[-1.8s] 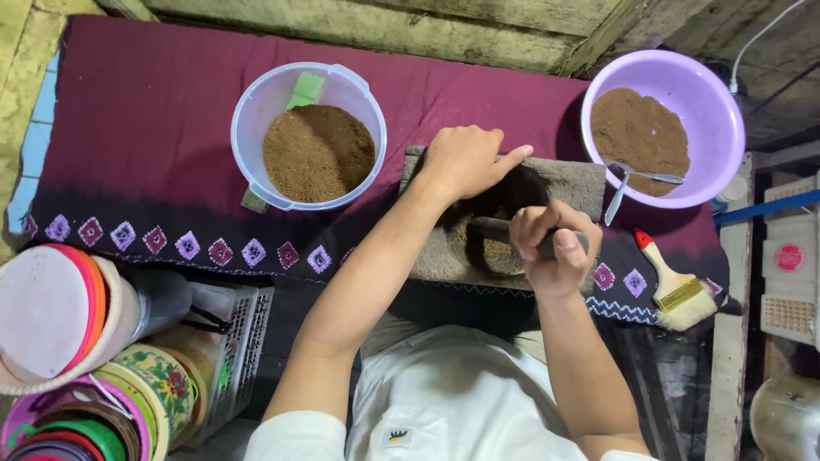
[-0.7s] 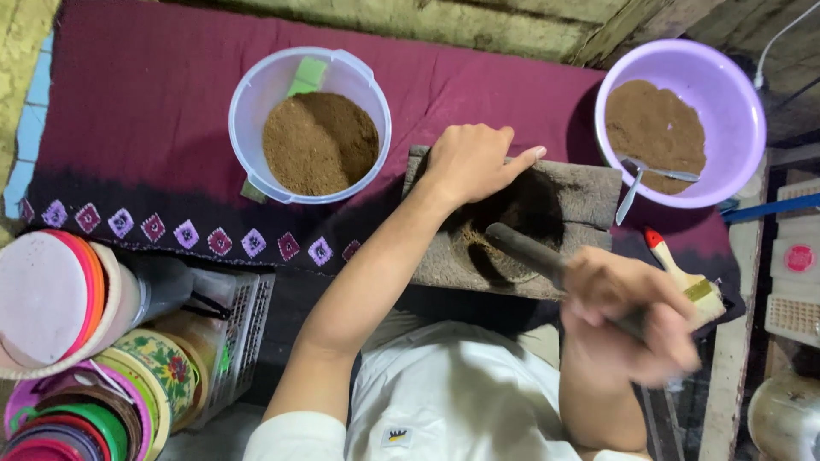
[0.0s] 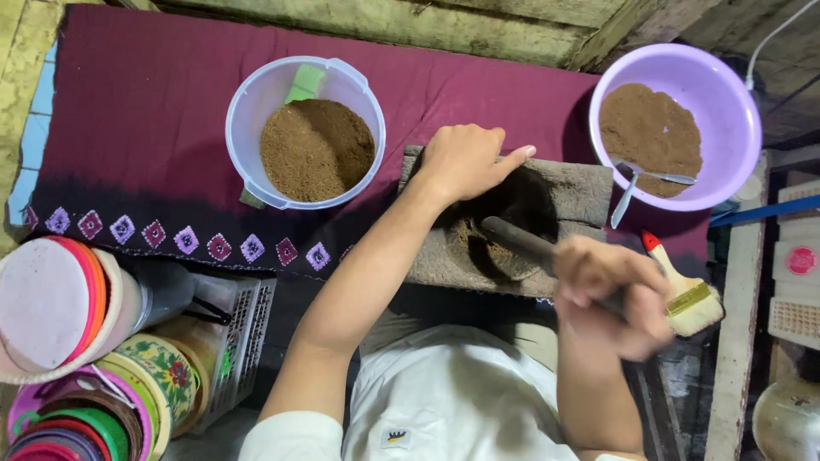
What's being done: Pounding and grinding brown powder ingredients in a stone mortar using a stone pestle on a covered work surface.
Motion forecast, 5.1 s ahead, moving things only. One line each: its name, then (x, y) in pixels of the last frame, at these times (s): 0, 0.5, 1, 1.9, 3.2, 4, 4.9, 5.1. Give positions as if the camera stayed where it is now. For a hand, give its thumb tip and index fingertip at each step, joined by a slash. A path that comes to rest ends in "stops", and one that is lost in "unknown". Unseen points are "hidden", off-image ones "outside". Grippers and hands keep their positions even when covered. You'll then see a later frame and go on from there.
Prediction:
dark stone pestle: (548, 256) (523, 235) (575, 274) (540, 245) (570, 258) (559, 275) (565, 288) (529, 265)
right hand: (643, 301)/(597, 299) (570, 260)/(535, 268) (705, 381)/(634, 349) (630, 330)/(579, 311) (654, 344)/(585, 324) (636, 351)/(585, 336) (663, 396)/(596, 369) (585, 295)/(540, 287)

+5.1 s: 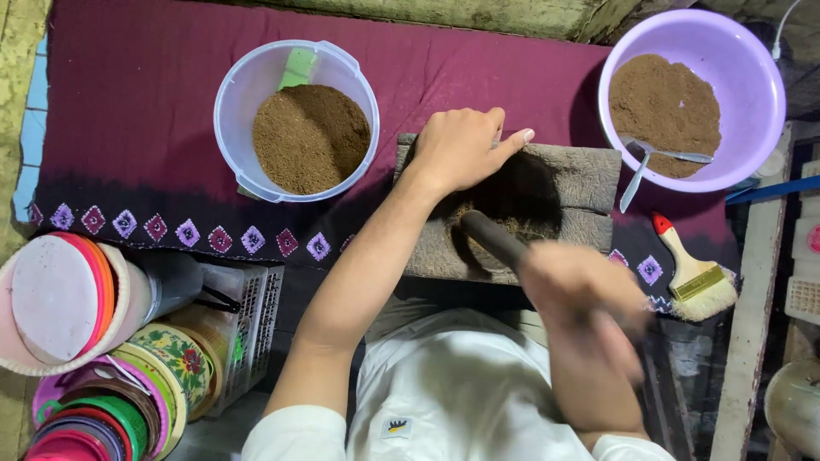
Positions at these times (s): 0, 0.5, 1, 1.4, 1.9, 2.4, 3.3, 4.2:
dark stone pestle: (525, 264) (554, 261) (524, 234) (577, 272) (525, 225) (538, 221) (527, 242) (525, 229)
right hand: (583, 298)/(538, 285) (649, 329)/(597, 316) (573, 255)/(545, 258) (698, 351)/(628, 330) (575, 231)/(544, 243) (604, 227)/(586, 244) (587, 270)/(551, 276) (586, 262)/(546, 269)

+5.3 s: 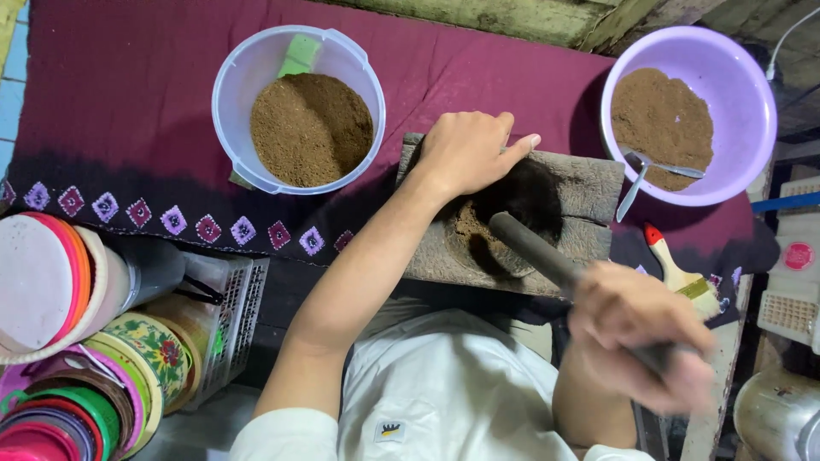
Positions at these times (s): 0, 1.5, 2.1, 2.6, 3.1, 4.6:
dark stone pestle: (570, 279) (541, 236) (534, 234) (618, 297) (544, 259) (519, 234)
right hand: (689, 369)/(623, 350) (614, 279)/(566, 278) (594, 255)/(558, 260) (749, 428)/(687, 379) (620, 311)/(567, 303) (572, 269)/(543, 271)

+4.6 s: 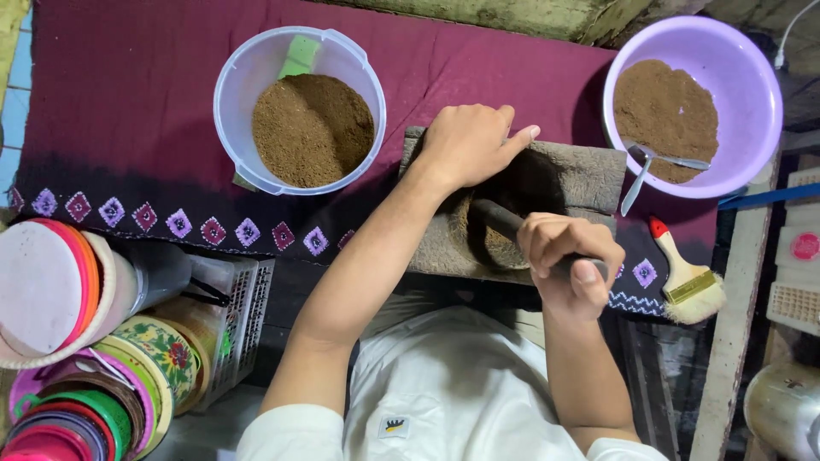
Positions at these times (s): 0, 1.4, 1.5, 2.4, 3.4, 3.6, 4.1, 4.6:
dark stone pestle: (523, 232) (536, 231) (535, 230) (537, 235) (550, 258) (563, 263) (538, 259) (532, 239)
right hand: (577, 266)/(548, 268) (605, 250)/(562, 259) (605, 249)/(565, 260) (601, 258)/(561, 266) (637, 320)/(584, 308) (662, 350)/(599, 324) (622, 308)/(575, 300) (604, 261)/(563, 264)

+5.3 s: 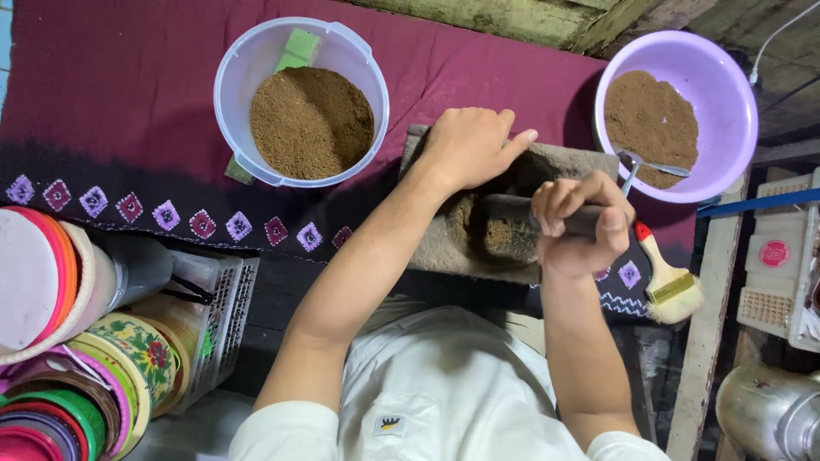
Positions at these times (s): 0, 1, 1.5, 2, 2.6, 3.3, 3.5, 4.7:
dark stone pestle: (541, 214) (542, 223) (580, 261) (538, 236) (524, 222) (548, 234) (568, 245) (512, 251)
right hand: (646, 236)/(596, 244) (602, 235)/(567, 245) (687, 341)/(628, 327) (615, 269)/(575, 270) (575, 249)/(541, 255) (595, 236)/(556, 249) (624, 254)/(576, 263) (576, 272)/(544, 258)

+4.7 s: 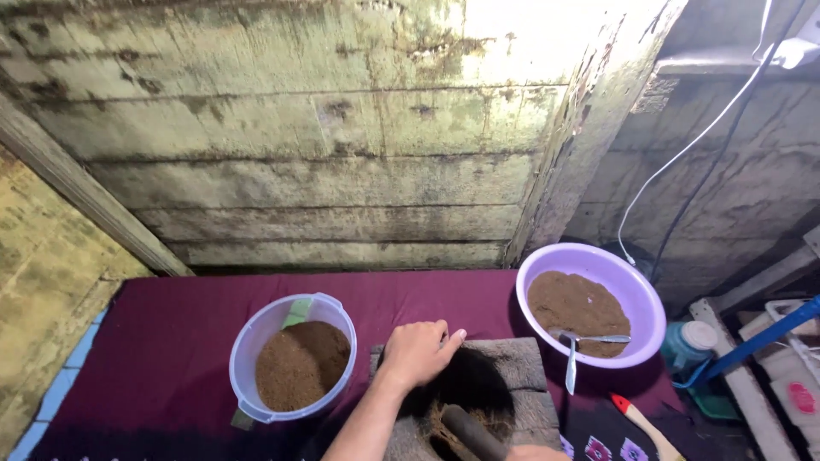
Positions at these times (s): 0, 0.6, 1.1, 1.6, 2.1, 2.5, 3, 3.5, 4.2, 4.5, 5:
dark stone pestle: (486, 443) (486, 438) (462, 429) (480, 422) (466, 405) (464, 390) (487, 405) (486, 383) (468, 391) (468, 395) (467, 407)
left hand: (463, 332)/(437, 352) (463, 335)/(439, 352) (461, 336)/(439, 351) (461, 334)/(439, 351) (462, 333)/(441, 342) (448, 319)/(439, 328) (455, 331)/(450, 331) (449, 331)/(466, 340) (499, 339)/(487, 381) (499, 348)/(489, 387) (496, 371)/(487, 398)
right hand: (545, 451)/(521, 445) outside (490, 442)/(481, 457) (520, 444)/(499, 446) (490, 368)/(481, 394) (477, 336)/(472, 361) (509, 348)/(500, 374) (491, 324)/(475, 324) (459, 310)/(460, 298) (458, 310)/(457, 303) (463, 312)/(462, 309)

